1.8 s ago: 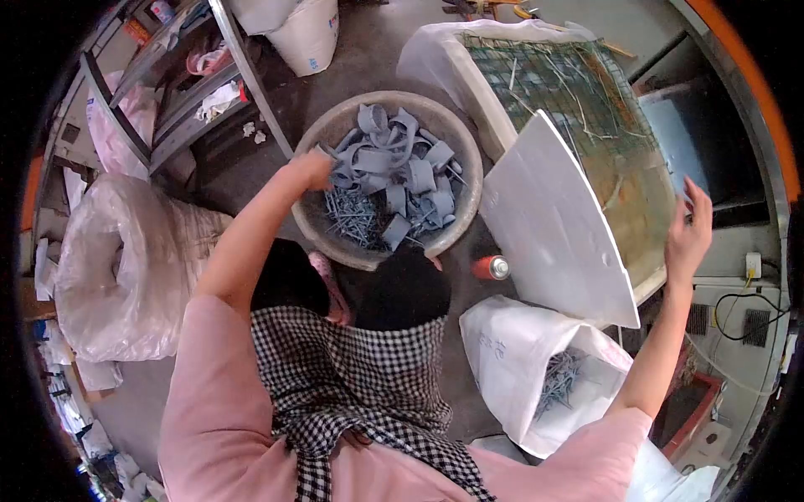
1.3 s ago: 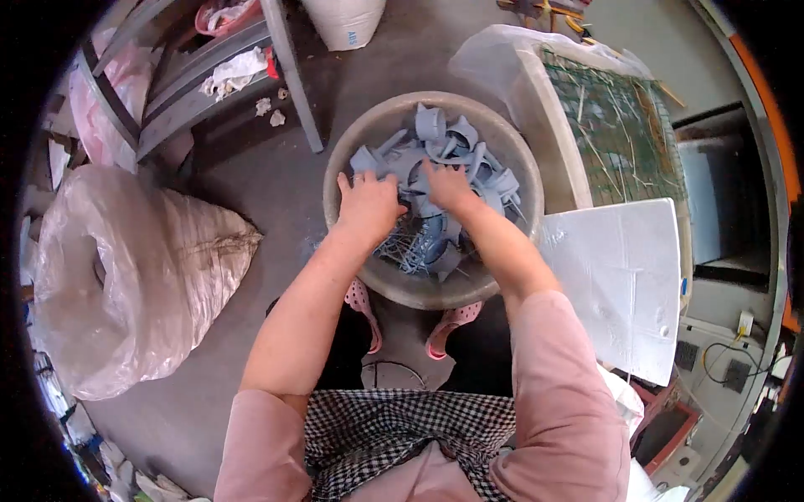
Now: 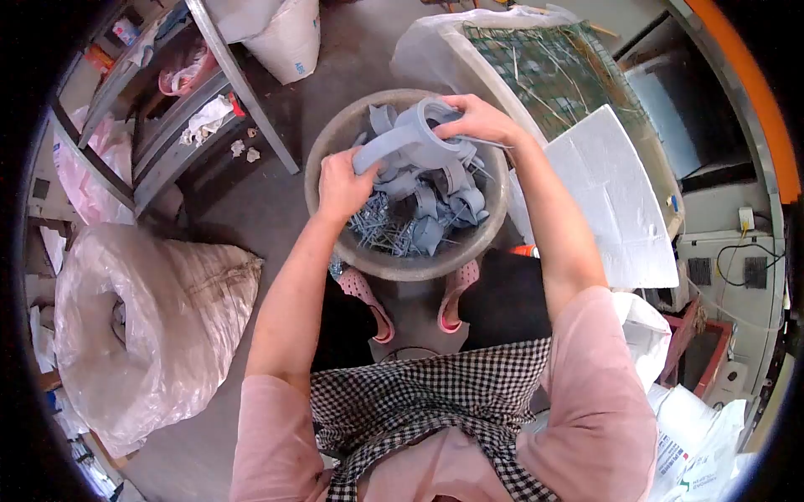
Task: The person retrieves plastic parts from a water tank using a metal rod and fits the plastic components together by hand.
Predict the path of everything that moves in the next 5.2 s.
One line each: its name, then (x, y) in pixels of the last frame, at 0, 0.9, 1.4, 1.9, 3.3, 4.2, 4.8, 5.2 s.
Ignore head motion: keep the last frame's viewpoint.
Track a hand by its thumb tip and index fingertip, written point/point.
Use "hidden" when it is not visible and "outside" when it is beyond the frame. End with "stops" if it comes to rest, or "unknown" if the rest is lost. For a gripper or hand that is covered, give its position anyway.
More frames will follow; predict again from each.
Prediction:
grey plastic ring with handle: (415, 136) (400, 147) (365, 116) (355, 131) (391, 119) (367, 132) hidden hidden
grey plastic ring with handle: hidden (458, 155) (453, 145) (423, 122) (440, 164) (411, 133) (375, 147) (380, 148)
left hand: (377, 162)/(371, 155) (390, 159)/(372, 177) (363, 143)/(360, 156) (366, 135)/(384, 145) (386, 185)/(376, 185) (386, 142)/(401, 156) (59, 294)/(51, 320) (372, 146)/(352, 150)
right hand: (438, 133)/(425, 117) (443, 181)/(460, 153) (473, 142)/(456, 120) (460, 138)/(457, 93) (452, 137)/(439, 100) (407, 157)/(411, 98) (397, 157)/(390, 111) (390, 166)/(383, 123)

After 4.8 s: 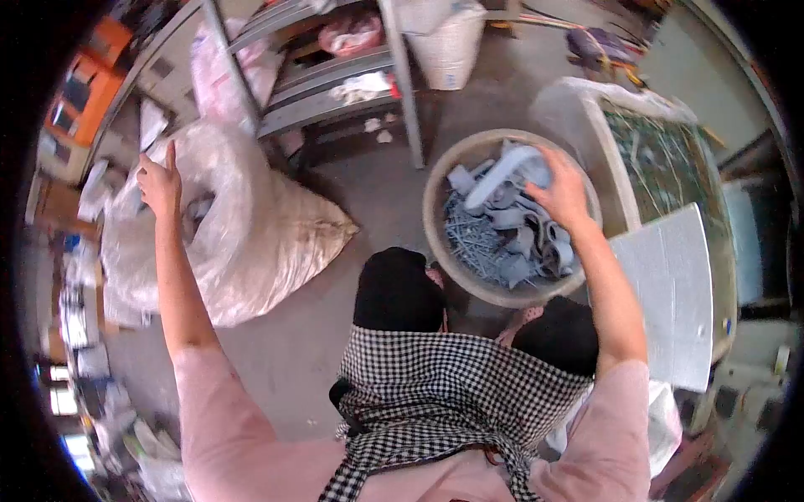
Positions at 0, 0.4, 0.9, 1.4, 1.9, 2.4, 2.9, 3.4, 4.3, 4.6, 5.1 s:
grey plastic ring with handle: (518, 169) (522, 172) (518, 139) (514, 134) (501, 129) (471, 157) (498, 124) (519, 155) (505, 152) (489, 148) (490, 152)
grey plastic ring with handle: hidden hidden hidden hidden (537, 223) (516, 166) (547, 146) (545, 197) (535, 182) (531, 163) (539, 160)
grey plastic ring with handle: hidden hidden hidden hidden hidden hidden hidden hidden (559, 236) (569, 236) (566, 208)
left hand: (168, 144)/(144, 161) (518, 168)/(497, 165) (493, 129)/(482, 147) (486, 131)/(480, 154) (475, 128)/(471, 150) (506, 157)/(504, 163) (504, 168)/(511, 171) (510, 207)/(507, 204) (511, 195)/(493, 193) (512, 173)/(500, 176) (519, 186)/(517, 185)
right hand: (531, 185)/(539, 147) (525, 189)/(531, 153) (537, 222)/(539, 212) (537, 232)/(541, 217) (525, 232)/(541, 229) (522, 171)/(520, 175) (597, 144)/(600, 134) (553, 199)/(548, 189) (557, 253)/(568, 237) (580, 233)/(582, 223) (575, 200)/(561, 186)

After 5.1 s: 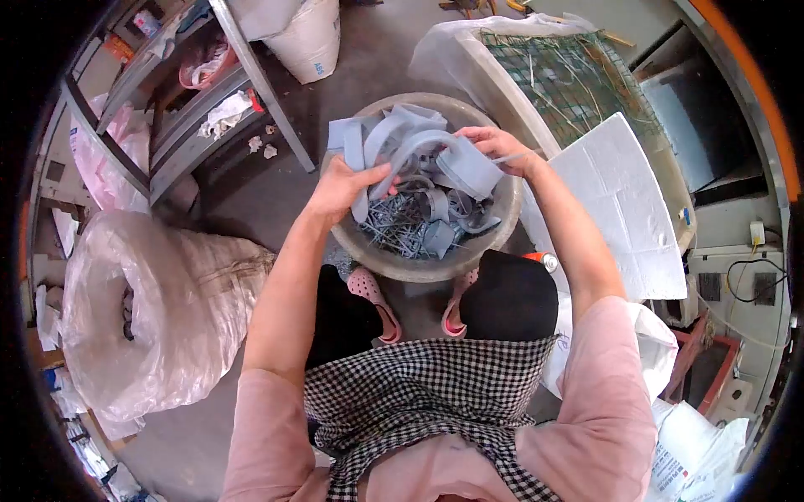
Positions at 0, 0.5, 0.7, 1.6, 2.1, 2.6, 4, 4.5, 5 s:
grey plastic ring with handle: (348, 141) (344, 125) (340, 123) (322, 108) (327, 119) (330, 126) (81, 298) hidden hidden
grey plastic ring with handle: (407, 127) (403, 125) (400, 127) (385, 101) (385, 109) (388, 110) (85, 250) hidden hidden
grey plastic ring with handle: (461, 164) (452, 167) (441, 169) (432, 169) (434, 161) (445, 146) (370, 156) (373, 156) (383, 120)
left hand: (391, 166)/(392, 164) (393, 193)/(380, 164) (388, 188)/(376, 166) (371, 167)/(361, 156) (370, 170)/(365, 161) (383, 172)/(371, 159) (114, 303)/(118, 307) (309, 218)/(282, 179) (391, 166)/(373, 159)
right hand: (468, 153)/(448, 142) (459, 166)/(443, 152) (453, 168)/(443, 155) (443, 165)/(442, 151) (473, 145)/(454, 133) (474, 139)/(464, 126) (391, 129)/(390, 103) (388, 127)/(390, 116) (410, 149)/(409, 107)

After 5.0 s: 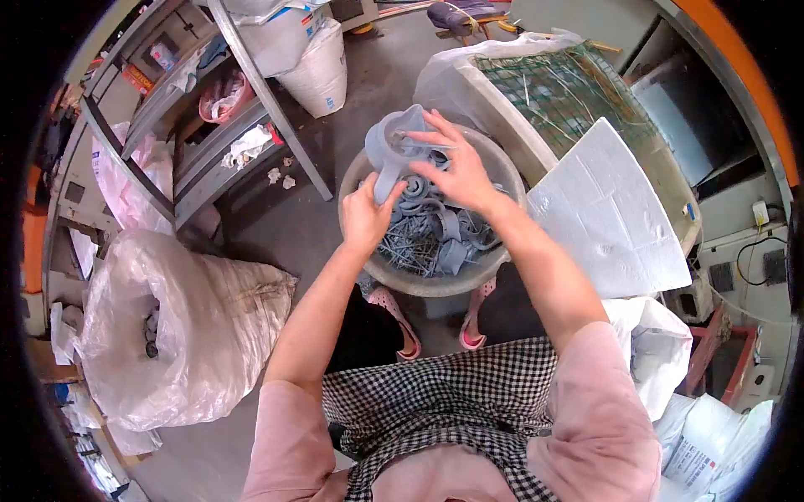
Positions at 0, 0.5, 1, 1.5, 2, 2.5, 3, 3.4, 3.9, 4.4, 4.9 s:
grey plastic ring with handle: (393, 144) (395, 149) (407, 164) (408, 174) (368, 163) (404, 148) (360, 183) (348, 177) (362, 169) (353, 182) (337, 165)
grey plastic ring with handle: hidden hidden hidden (451, 214) (447, 192) (457, 157) (401, 164) (390, 153) (411, 148) (402, 160) (385, 136)
grey plastic ring with handle: hidden hidden hidden (454, 252) (454, 252) (454, 252) (454, 252) (444, 210) (461, 158) (454, 158) (441, 140)
left hand: (403, 183)/(387, 179) (402, 190)/(389, 182) (413, 196)/(403, 187) (404, 199)/(393, 191) (381, 169)/(380, 167) (419, 196)/(420, 182) (364, 165)/(371, 185) (378, 167)/(377, 173) (396, 168)/(404, 173) (385, 165)/(402, 175) (409, 190)/(397, 172)
right hand: (418, 167)/(414, 131) (415, 180)/(411, 140) (410, 183)/(418, 161) (451, 200)/(465, 193) (463, 213)/(468, 190) (477, 179)/(474, 166) (460, 242)/(451, 233) (458, 224)/(453, 204) (482, 146)/(463, 151) (474, 145)/(457, 162) (467, 143)/(490, 115)

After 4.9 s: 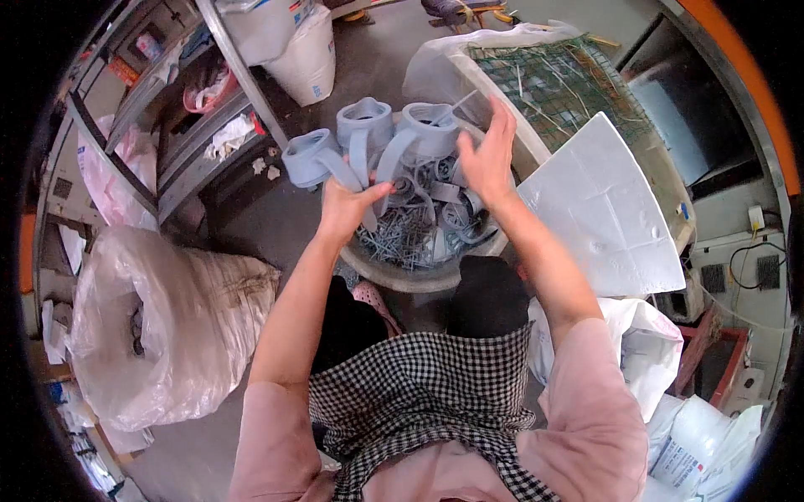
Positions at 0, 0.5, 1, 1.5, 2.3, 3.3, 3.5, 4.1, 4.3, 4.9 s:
grey plastic ring with handle: (314, 159) (351, 143) (354, 144) (141, 239) hidden hidden hidden hidden hidden hidden
grey plastic ring with handle: (364, 128) (414, 133) (411, 137) (153, 198) hidden hidden hidden hidden hidden hidden
grey plastic ring with handle: (425, 133) (426, 175) (429, 173) (204, 202) hidden hidden hidden hidden hidden hidden
grey plastic ring with handle: hidden hidden hidden (444, 192) (386, 146) (412, 144) (413, 149) (414, 163) (417, 167) (387, 169)
left hand: (390, 186)/(378, 166) (417, 205)/(409, 182) (414, 199)/(404, 188) (161, 255)/(164, 258) (115, 326)/(119, 327) (421, 186)/(412, 201) (425, 190)/(414, 206) (433, 199)/(424, 206) (434, 204)/(425, 211) (410, 178)/(400, 193)
right hand: (454, 136)/(480, 106) (424, 194)/(433, 160) (436, 179)/(440, 146) (440, 218)/(426, 210) (438, 144)/(428, 140) (437, 172)/(437, 128) (429, 179)/(424, 140) (429, 186)/(420, 161) (431, 191)/(424, 169) (488, 198)/(489, 193)

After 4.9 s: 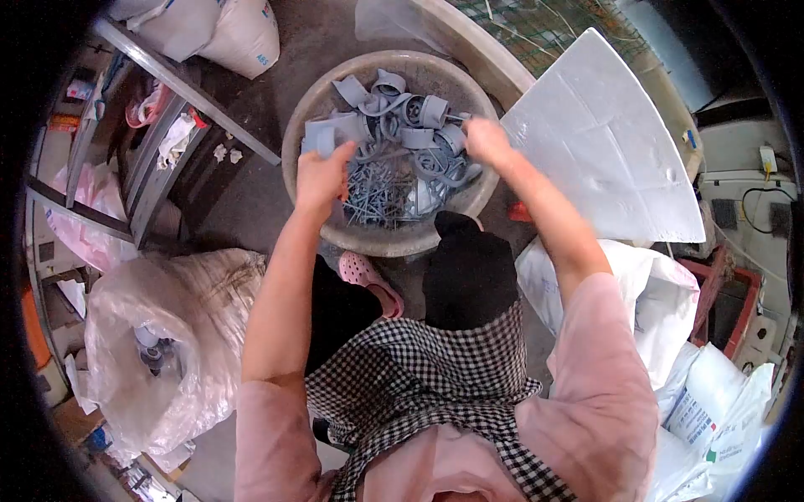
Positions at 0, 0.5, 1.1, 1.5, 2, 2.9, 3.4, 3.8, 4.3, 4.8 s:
grey plastic ring with handle: (323, 138) (315, 143) (285, 132) (299, 108) (304, 112) (289, 137) (258, 121) (297, 122) (156, 211) hidden
grey plastic ring with handle: hidden (416, 165) (341, 92) (365, 79) (371, 98) (274, 113) outside (424, 8) (438, 37) (589, 79)
left hand: (353, 142)/(345, 161) (340, 128)/(353, 142) (337, 124)/(351, 128) (354, 151)/(356, 162) (360, 156)/(356, 172) (299, 145)/(324, 158) (229, 161)/(245, 188) (259, 152)/(271, 176) (157, 259)/(176, 265) (131, 270)/(113, 266)
right hand: (465, 140)/(465, 133) (433, 161)/(438, 164) (379, 133)/(375, 104) (390, 118)/(374, 66) (387, 141)/(379, 98) (324, 109)/(303, 103) (451, 15)/(462, 25) (444, 35)/(452, 44) (463, 58)/(468, 69) (606, 118)/(620, 120)

